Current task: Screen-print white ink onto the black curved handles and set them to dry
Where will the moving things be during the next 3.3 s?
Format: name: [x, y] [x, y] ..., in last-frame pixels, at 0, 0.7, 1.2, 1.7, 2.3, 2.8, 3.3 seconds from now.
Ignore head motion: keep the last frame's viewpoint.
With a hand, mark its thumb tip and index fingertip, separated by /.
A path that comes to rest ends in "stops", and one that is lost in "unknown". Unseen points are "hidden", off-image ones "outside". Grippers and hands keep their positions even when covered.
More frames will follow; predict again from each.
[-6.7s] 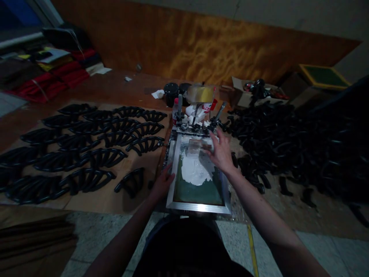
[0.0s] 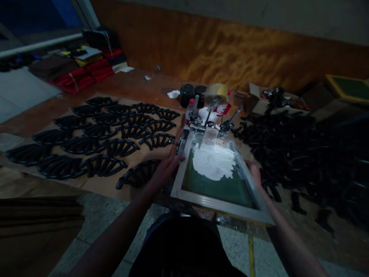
aluminium screen-printing frame: [216, 171] [206, 173] [207, 173] [237, 142] [216, 126] stops
ink-stained squeegee: [211, 136] [204, 172] [203, 147] [214, 118] stops
black curved handle: [122, 182] [122, 182] [122, 182] [122, 182] [122, 182] [122, 180] [82, 198]
black curved handle: hidden hidden hidden [202, 170] [203, 171] [198, 164] [115, 187]
left hand: [179, 157]/[184, 158] [180, 174]/[179, 168] [181, 169]/[180, 163] [180, 123]/[189, 125] [149, 177]/[149, 174] [139, 176]/[139, 175] [92, 197]/[95, 196]

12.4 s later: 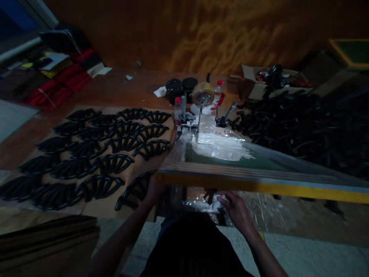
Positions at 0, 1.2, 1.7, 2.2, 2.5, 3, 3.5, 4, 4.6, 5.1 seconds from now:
white wiping cloth: [219, 202] [219, 200] [222, 196] [223, 196] [220, 196] [227, 191] [220, 190] [215, 188] [179, 206] [174, 207]
black curved handle: hidden [208, 184] [213, 185] [214, 184] [215, 184] [203, 185] [183, 187] stops
bunch of black curved handles: [136, 189] [136, 189] [136, 189] [136, 189] [136, 189] [136, 189] [136, 189] [141, 186] [144, 175] [146, 167]
left hand: [175, 180]/[174, 177] [219, 198]/[220, 187] [221, 193]/[223, 190] unknown
right hand: [219, 197]/[217, 198] [224, 201]/[213, 192] [226, 197]/[217, 188] [224, 197]/[216, 188] [225, 197]/[215, 188] [227, 190]/[220, 186] [217, 192]/[213, 187] [212, 191]/[208, 187] [168, 202]/[171, 202] [162, 204]/[166, 202]

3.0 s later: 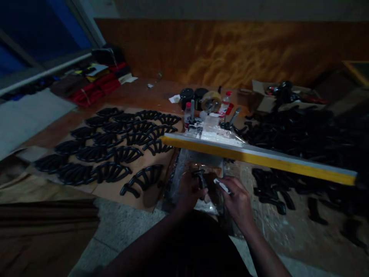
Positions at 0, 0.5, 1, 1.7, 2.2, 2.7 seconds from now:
white wiping cloth: [222, 185] [217, 186] [212, 183] [176, 193] [171, 194] [202, 191]
black curved handle: [200, 178] [183, 180] stops
bunch of black curved handles: [145, 178] [145, 178] [145, 177] [149, 168] [152, 161] [152, 164]
left hand: [208, 191]/[207, 185] [180, 186]/[180, 188] [157, 183]/[149, 176] [158, 179]/[155, 169] [158, 172]/[155, 162] [181, 190]/[178, 188]
right hand: [222, 184]/[216, 181] [213, 186]/[210, 183] [208, 184]/[206, 183] [167, 188]/[169, 190] [161, 188]/[165, 189] [195, 184]/[197, 185]

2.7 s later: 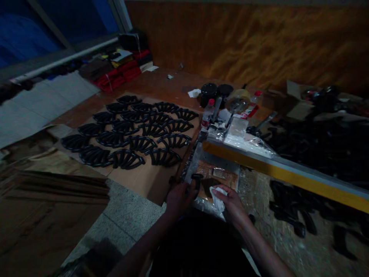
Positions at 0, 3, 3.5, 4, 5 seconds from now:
white wiping cloth: [218, 198] [263, 222] [262, 212] [260, 210] [250, 203]
black curved handle: hidden [237, 192] [246, 199] [247, 206] hidden
left hand: [193, 190]/[189, 187] [242, 207]/[239, 194] [253, 220]/[247, 215] [257, 227]/[252, 215] unknown
right hand: [212, 190]/[212, 190] [262, 203]/[253, 196] [261, 206]/[255, 204] [260, 207]/[251, 204] [254, 204]/[243, 200]

